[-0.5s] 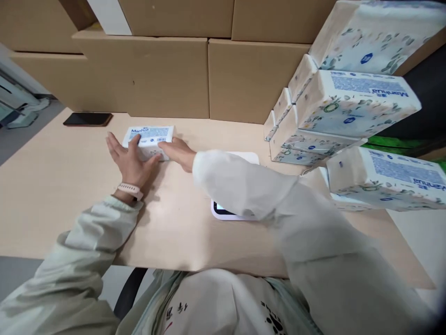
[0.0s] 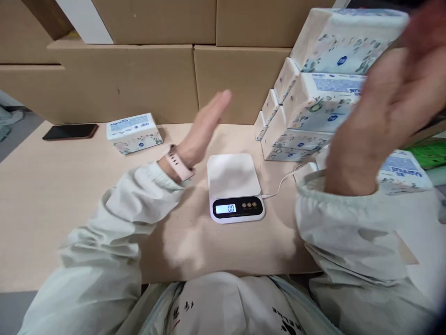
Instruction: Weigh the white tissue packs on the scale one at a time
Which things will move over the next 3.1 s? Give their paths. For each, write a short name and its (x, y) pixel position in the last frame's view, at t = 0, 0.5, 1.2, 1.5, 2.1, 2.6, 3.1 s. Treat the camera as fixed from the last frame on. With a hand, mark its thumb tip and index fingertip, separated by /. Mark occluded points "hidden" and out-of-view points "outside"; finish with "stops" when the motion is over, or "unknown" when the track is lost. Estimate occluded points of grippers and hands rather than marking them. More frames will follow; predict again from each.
white Manhua tissue pack: (326, 100) (334, 89) (236, 160) stops
left hand: (225, 93)/(231, 89) (270, 82)/(308, 88) (182, 183)/(191, 163) (173, 182)/(191, 166) (174, 183)/(192, 169) stops
right hand: (415, 42)/outside (402, 96)/(394, 57) (290, 177)/(295, 155) (300, 171)/(299, 155) (301, 170)/(302, 155) (299, 171)/(301, 156) (295, 171)/(300, 156)

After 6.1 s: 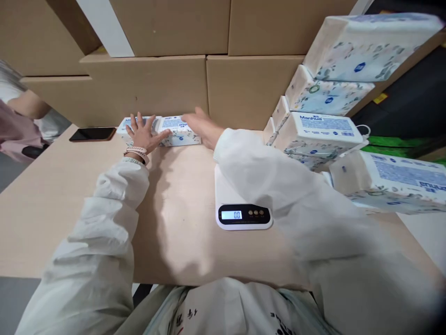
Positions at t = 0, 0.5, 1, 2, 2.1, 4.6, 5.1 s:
white Manhua tissue pack: (136, 130) (147, 135) stops
white Manhua tissue pack: (390, 182) (390, 182) (322, 149) (247, 171) (247, 171) (128, 112) (132, 110)
left hand: (176, 127)/(157, 118) (388, 152)/(396, 167) (345, 167)/(324, 160) (192, 186)/(201, 175) (193, 186)/(202, 176) (86, 99)/(129, 123) (306, 178)/(312, 171)

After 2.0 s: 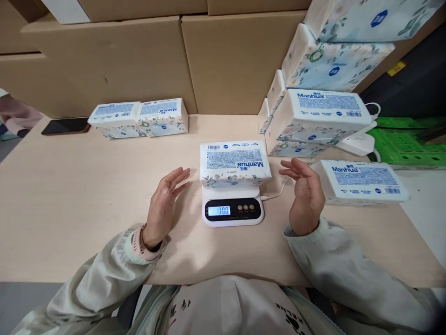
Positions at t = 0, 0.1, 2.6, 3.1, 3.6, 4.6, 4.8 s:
white Manhua tissue pack: (234, 164) (234, 164) (91, 98) stops
white Manhua tissue pack: (360, 182) (360, 182) (360, 182) (360, 182) (414, 175) (236, 161) (236, 161)
left hand: (167, 183)/(181, 170) (168, 184)/(183, 171) (26, 81)/(97, 112) (293, 175)/(303, 163) (396, 192)/(389, 163) (167, 185)/(175, 168) (166, 184)/(176, 168)
right hand: (297, 181)/(292, 160) (297, 180)/(290, 160) (87, 92)/(111, 106) unknown

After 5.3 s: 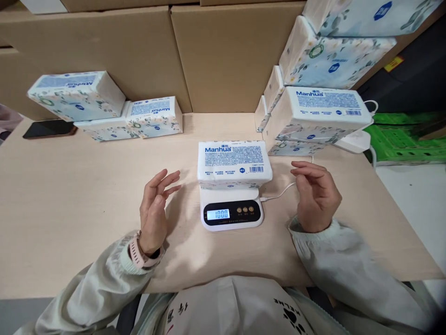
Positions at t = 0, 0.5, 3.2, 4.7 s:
white Manhua tissue pack: (319, 114) (319, 114) (316, 115) (231, 163)
right hand: (297, 176)/(293, 172) (300, 175)/(296, 172) (382, 112)/(342, 114) (306, 183)/(289, 177)

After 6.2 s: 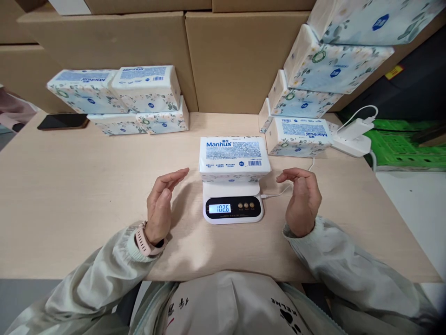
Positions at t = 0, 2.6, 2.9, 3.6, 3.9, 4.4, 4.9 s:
white Manhua tissue pack: (298, 136) (300, 137) (309, 125) (235, 158) stops
right hand: (297, 178)/(283, 173) (340, 130)/(327, 138) (338, 140)/(324, 130) (292, 174)/(296, 152) (324, 169)/(323, 155) (311, 170)/(309, 168) (312, 170)/(310, 165)

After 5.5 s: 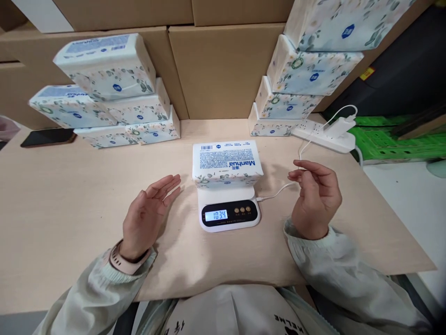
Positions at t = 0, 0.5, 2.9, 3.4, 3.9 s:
white Manhua tissue pack: (346, 23) (346, 23) (346, 23) (247, 120) (229, 170)
right hand: (304, 169)/(303, 164) (307, 170)/(296, 169) outside (293, 168)/(282, 100) (281, 196)/(283, 163)

